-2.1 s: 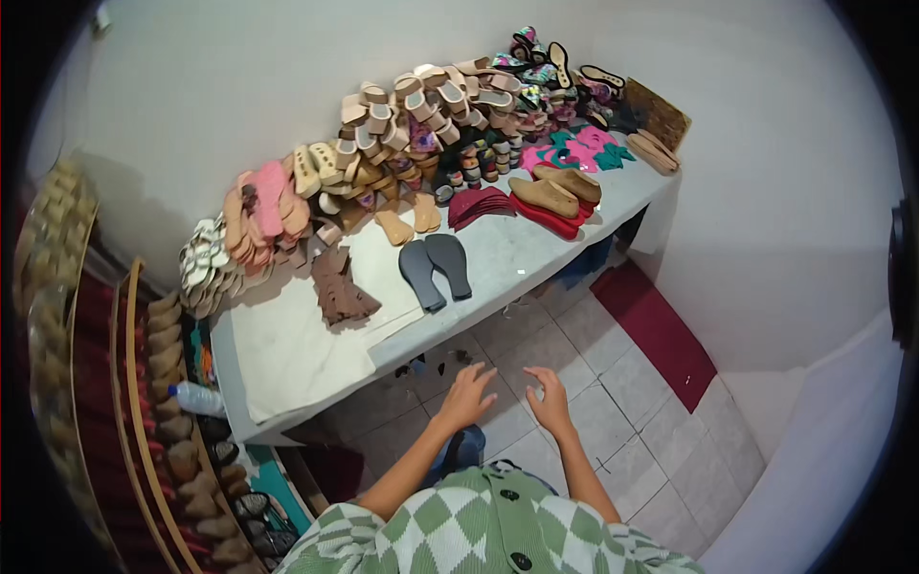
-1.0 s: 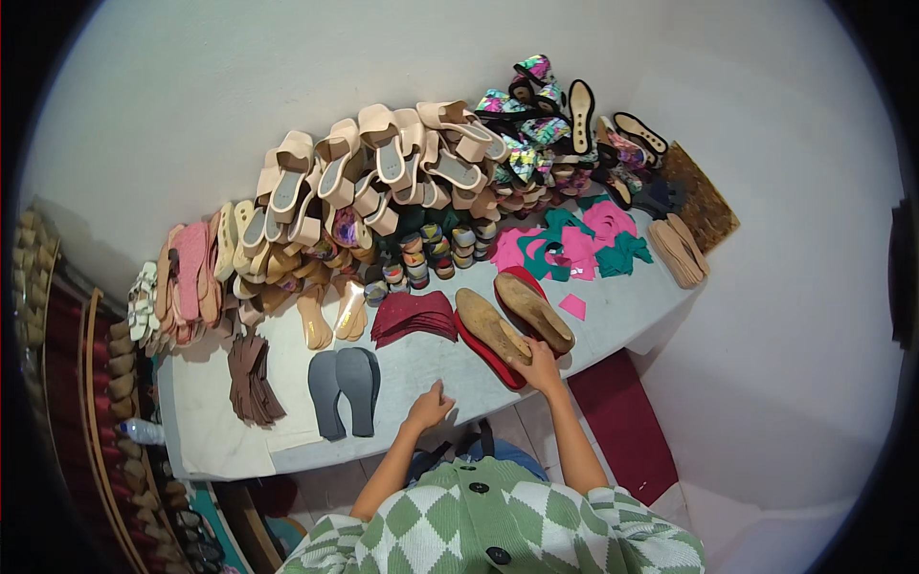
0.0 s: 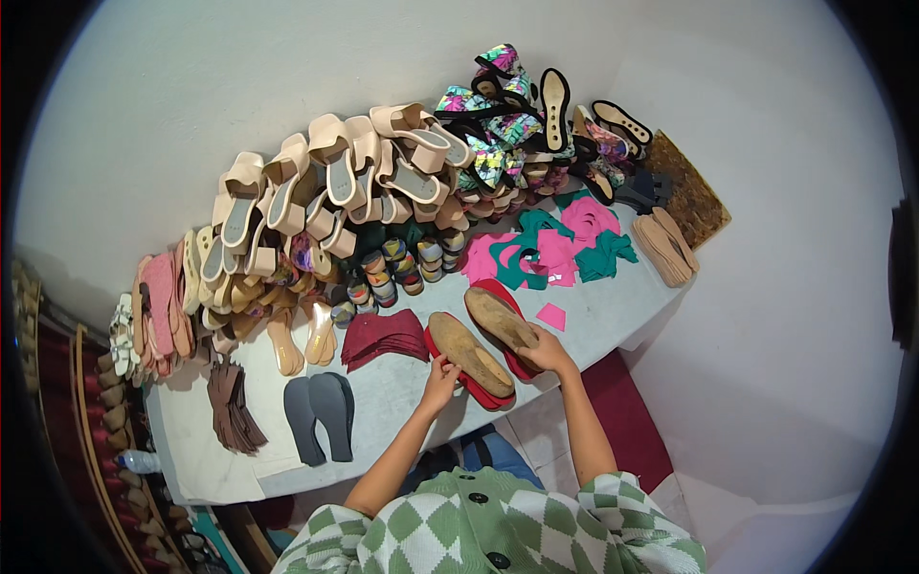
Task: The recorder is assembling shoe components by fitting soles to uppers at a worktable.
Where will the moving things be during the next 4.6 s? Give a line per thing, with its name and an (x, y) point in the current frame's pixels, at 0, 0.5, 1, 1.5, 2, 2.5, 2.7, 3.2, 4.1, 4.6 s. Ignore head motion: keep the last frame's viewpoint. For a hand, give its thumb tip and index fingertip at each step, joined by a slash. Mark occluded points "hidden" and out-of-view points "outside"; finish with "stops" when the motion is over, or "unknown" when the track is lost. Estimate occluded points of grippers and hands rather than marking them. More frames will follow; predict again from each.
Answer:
wooden shoe last: (503, 321) (523, 320) (533, 314) (535, 307) (545, 306) (549, 307) stops
red insole: hidden hidden hidden (500, 324) (500, 324) (503, 320) (504, 321) (517, 306) (506, 316) (442, 340)
stack of red insoles: (503, 304) (500, 328) (500, 324) (504, 334) (505, 336) (509, 332) (512, 332) (498, 330) stops
left hand: (459, 366)/(449, 356) (494, 351)/(493, 328) (503, 358)/(507, 334) (515, 367)/(500, 337) (507, 364)/(499, 338) (498, 356)/(502, 330) (499, 350)/(506, 327) (491, 356)/(494, 340) (503, 325)/(497, 319) (439, 359)/(435, 345)
right hand: (516, 351)/(523, 326) (535, 345)/(538, 325) (543, 339)/(539, 323) (544, 329)/(542, 312) (553, 333)/(566, 305) (531, 361)/(534, 326) (537, 358)/(536, 327) (551, 337)/(542, 319) (543, 371)/(542, 332) (566, 319)/(570, 320)

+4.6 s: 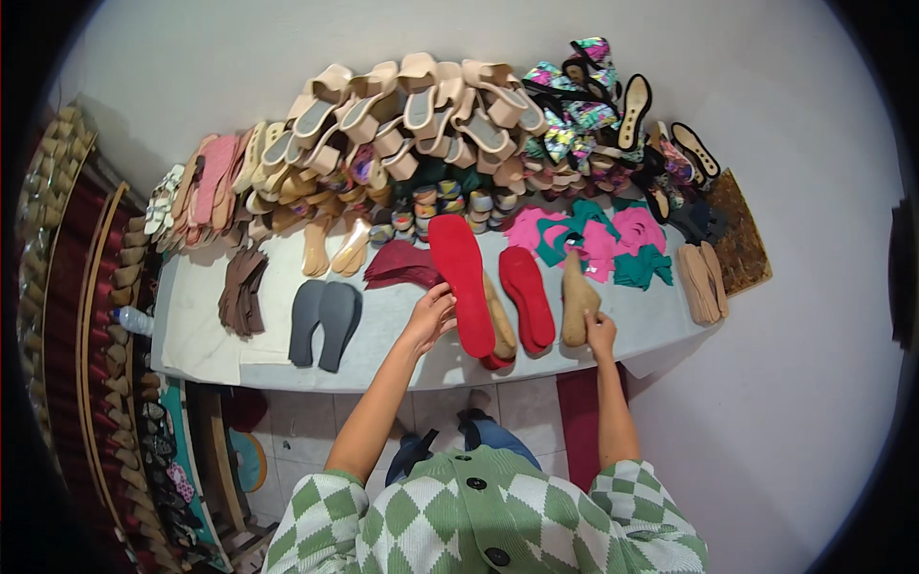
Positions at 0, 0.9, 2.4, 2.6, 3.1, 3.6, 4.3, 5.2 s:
wooden shoe last: (577, 301) (409, 352) (396, 342) (395, 341) (399, 352) stops
red insole: (464, 284) (390, 340) (365, 316) (363, 314) (365, 310) (374, 296) stops
maroon shoe upper: (401, 261) (401, 261) (401, 261) (401, 261) (401, 261) (412, 262) (398, 265) (398, 326)
left hand: (455, 298)/(455, 286) (395, 357)/(390, 341) (391, 358)/(398, 352) (390, 358)/(397, 351) (383, 339)/(381, 330) (394, 286)/(385, 257) (382, 293)/(366, 269) (370, 332)/(367, 333)
right hand: (586, 311)/(589, 315) (424, 378)/(438, 371) (397, 380)/(414, 370) (395, 380)/(412, 368) (411, 366)/(421, 352) (438, 279)/(446, 252) (422, 282)/(433, 244) (422, 321)/(428, 307)

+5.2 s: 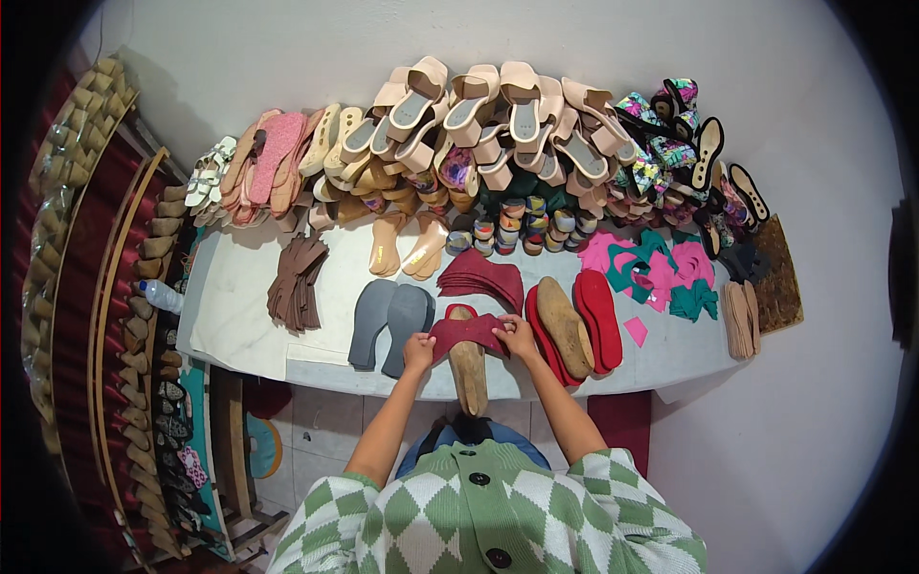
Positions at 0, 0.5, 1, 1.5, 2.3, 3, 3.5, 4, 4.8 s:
left hand: (434, 335)/(430, 335) (433, 342)/(424, 339) (442, 343)/(435, 340) (442, 336)/(452, 300) (441, 340)/(447, 299) (437, 334)/(445, 310) (443, 338)/(478, 308) (444, 339)/(471, 310) (455, 331)/(470, 310)
right hand: (492, 330)/(498, 317) (488, 339)/(494, 327) (488, 340)/(495, 327) (488, 342)/(499, 328) (489, 341)/(496, 333) (487, 340)/(493, 334) (487, 342)/(497, 333) (483, 343)/(487, 331) (487, 342)/(482, 337)

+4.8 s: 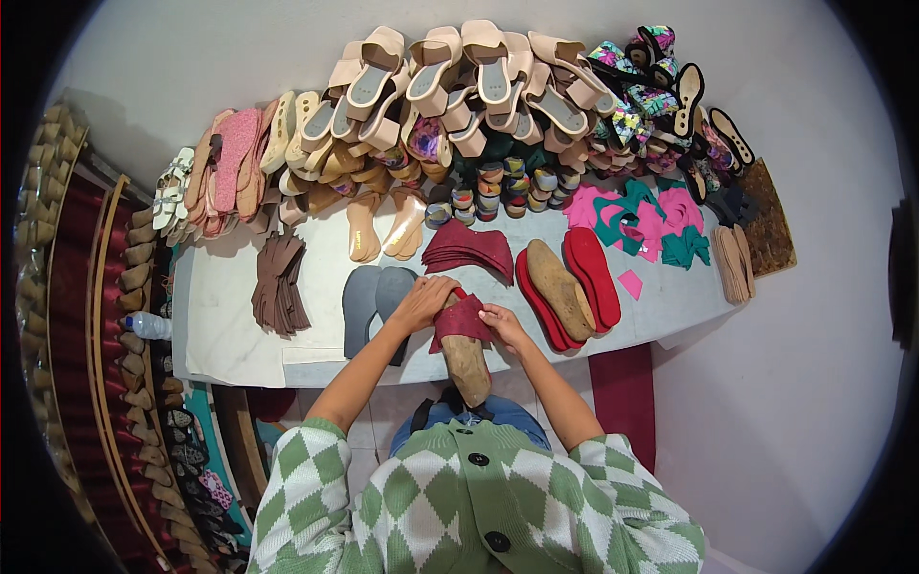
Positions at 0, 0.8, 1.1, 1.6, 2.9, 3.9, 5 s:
wooden shoe last: (464, 354) (462, 355) (462, 355) (468, 351) (472, 336) (472, 328) (486, 329)
red insole: (461, 293) (456, 294) (463, 292) hidden (451, 277) (451, 276) (462, 272)
maroon shoe upper: (459, 321) (454, 321) (458, 320) (461, 314) (465, 303) (464, 302) (472, 297)
left hand: (446, 309)/(458, 285) (442, 314)/(454, 285) (447, 309)/(460, 281) (444, 313)/(469, 277) (440, 305)/(444, 305) (440, 305)/(441, 304) (451, 299)/(447, 294)
right hand: (480, 314)/(474, 310) (478, 310)/(474, 306) (482, 311)/(478, 309) (454, 340)/(462, 312) (467, 320)/(478, 291) (471, 349)/(488, 319) (486, 347)/(498, 317)

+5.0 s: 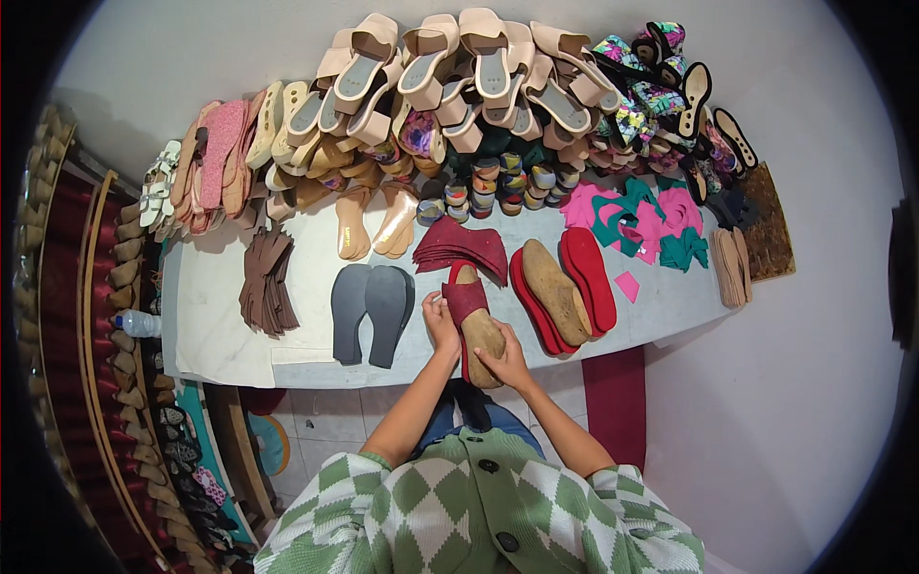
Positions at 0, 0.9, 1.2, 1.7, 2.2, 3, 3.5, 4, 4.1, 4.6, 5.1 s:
wooden shoe last: (478, 331) (464, 327) (456, 324) (452, 334) (451, 338) (450, 336) (460, 328) hidden hidden hidden hidden
red insole: (455, 273) (441, 269) (432, 270) (424, 273) (420, 278) (445, 266) (444, 280) (452, 307) stops
maroon shoe upper: (465, 298) (458, 297) (451, 295) (445, 299) (442, 304) (453, 298) (452, 302) (432, 307) (431, 309) (429, 292) (437, 291)
left hand: (443, 300)/(439, 293) (450, 297)/(444, 292) (448, 295)/(440, 290) (436, 302)/(425, 291) (433, 305)/(422, 292) (441, 300)/(418, 285) (439, 280)/(439, 271) (419, 285)/(427, 273) (417, 285)/(425, 272) (434, 311)/(435, 289) (448, 315)/(438, 290)
right hand: (478, 351)/(491, 320) (463, 352)/(481, 319) (454, 350)/(473, 316) (470, 301)/(462, 294) (458, 301)/(454, 291) (454, 322)/(458, 296) (456, 321)/(464, 280) (463, 303)/(465, 280) (459, 308)/(460, 284) (458, 314)/(469, 288) (463, 313)/(475, 289)

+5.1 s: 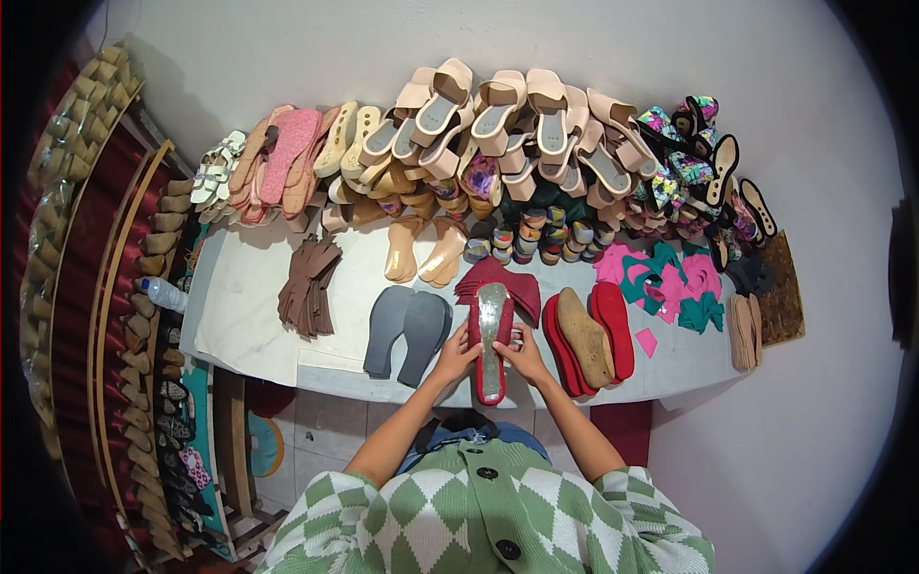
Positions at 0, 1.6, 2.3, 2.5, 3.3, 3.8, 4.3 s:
dark grey outsole: (386, 329) (391, 326) (392, 327) (392, 327) (363, 332) (357, 331) (376, 322)
left hand: (483, 347)/(476, 322) (375, 331)/(383, 333) (381, 330)/(380, 326) (389, 334)/(382, 327) (359, 344)/(370, 338) (354, 342)/(358, 341) (374, 336)/(367, 332)

